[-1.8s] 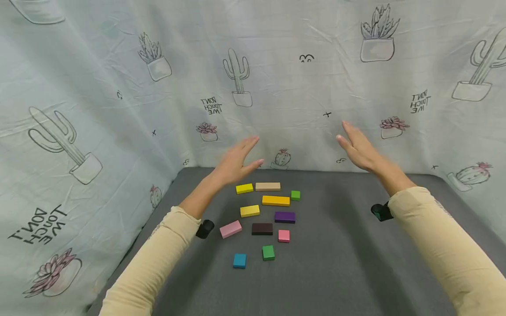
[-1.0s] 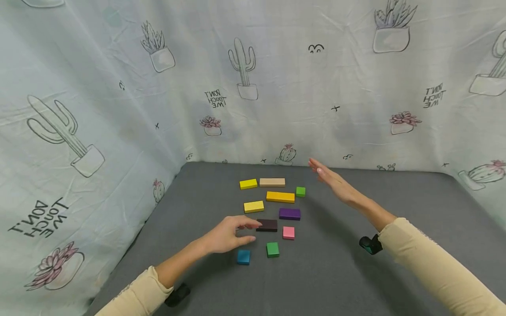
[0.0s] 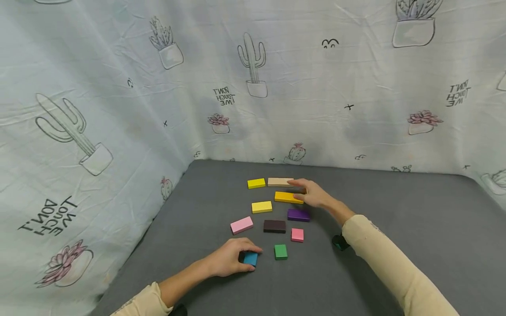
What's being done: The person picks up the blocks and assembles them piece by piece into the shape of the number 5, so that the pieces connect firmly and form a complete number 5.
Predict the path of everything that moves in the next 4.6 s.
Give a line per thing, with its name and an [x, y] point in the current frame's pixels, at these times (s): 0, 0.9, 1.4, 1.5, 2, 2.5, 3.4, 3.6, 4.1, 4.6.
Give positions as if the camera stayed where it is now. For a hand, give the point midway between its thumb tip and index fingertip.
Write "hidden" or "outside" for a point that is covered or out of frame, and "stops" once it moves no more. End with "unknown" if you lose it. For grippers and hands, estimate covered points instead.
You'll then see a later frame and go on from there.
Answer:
long orange block: [289, 197] [291, 193] [318, 182] [320, 183] [335, 194] stops
right hand: [289, 189] [288, 193] [316, 184] [317, 184] [331, 196] [331, 196] [310, 188] [305, 190] [304, 193] [310, 186]

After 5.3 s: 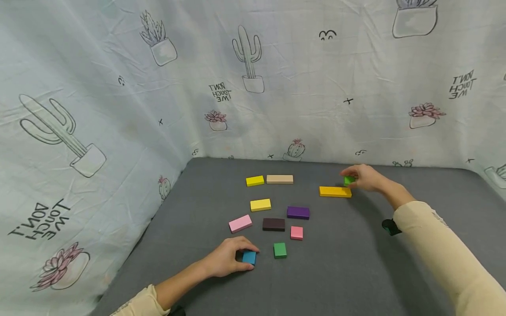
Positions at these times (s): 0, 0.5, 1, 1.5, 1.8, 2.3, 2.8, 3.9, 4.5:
small light green block: [349, 181] [362, 190] [358, 191] stops
right hand: [343, 181] [357, 191] [351, 192] [349, 192] [350, 192] [346, 182] [327, 182] [298, 198] [292, 213]

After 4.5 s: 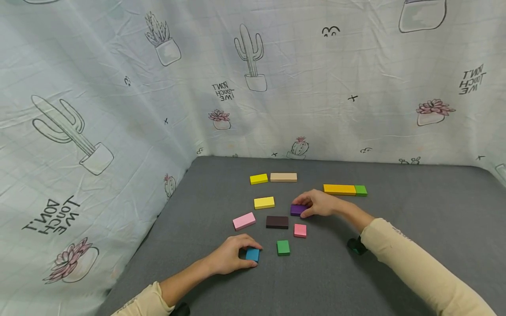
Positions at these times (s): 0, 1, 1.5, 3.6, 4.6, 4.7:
purple block: [301, 210] [326, 182] [334, 198] [330, 201] hidden hidden
right hand: [295, 211] [324, 181] [334, 198] [331, 204] [306, 195] [298, 199]

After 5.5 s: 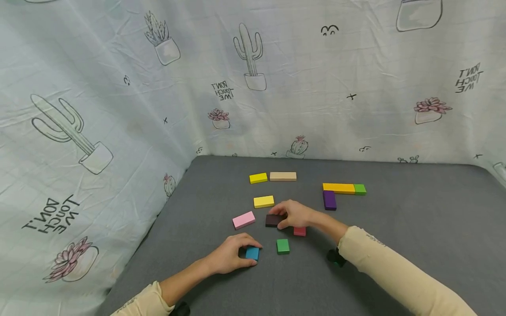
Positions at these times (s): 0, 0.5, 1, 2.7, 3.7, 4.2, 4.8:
dark brown block: [276, 220] [277, 211] [297, 191] [332, 218] stops
right hand: [271, 222] [271, 214] [293, 189] [335, 217] stops

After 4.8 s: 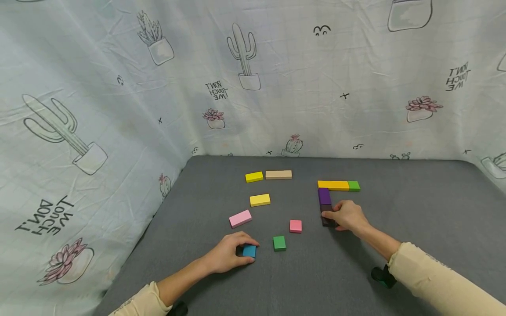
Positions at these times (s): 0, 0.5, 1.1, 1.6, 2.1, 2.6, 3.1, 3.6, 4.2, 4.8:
right hand: [329, 216] [329, 217] [321, 195] [306, 176] [301, 167] [292, 162] [282, 165] [274, 177] [275, 178] [286, 178]

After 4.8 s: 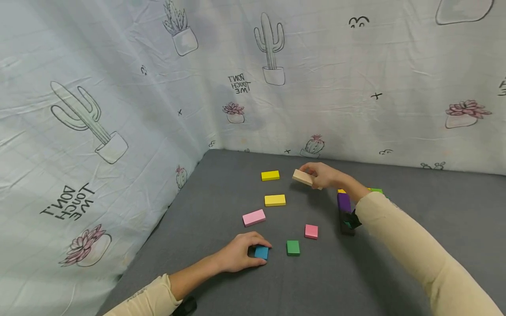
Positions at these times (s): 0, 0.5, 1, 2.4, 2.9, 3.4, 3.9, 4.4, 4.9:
long natural wood block: [306, 178] [327, 186] [346, 182] [377, 231] [376, 234] stops
right hand: [305, 179] [326, 182] [346, 182] [372, 232] [370, 236] [370, 235] [367, 223] [351, 210] [321, 219]

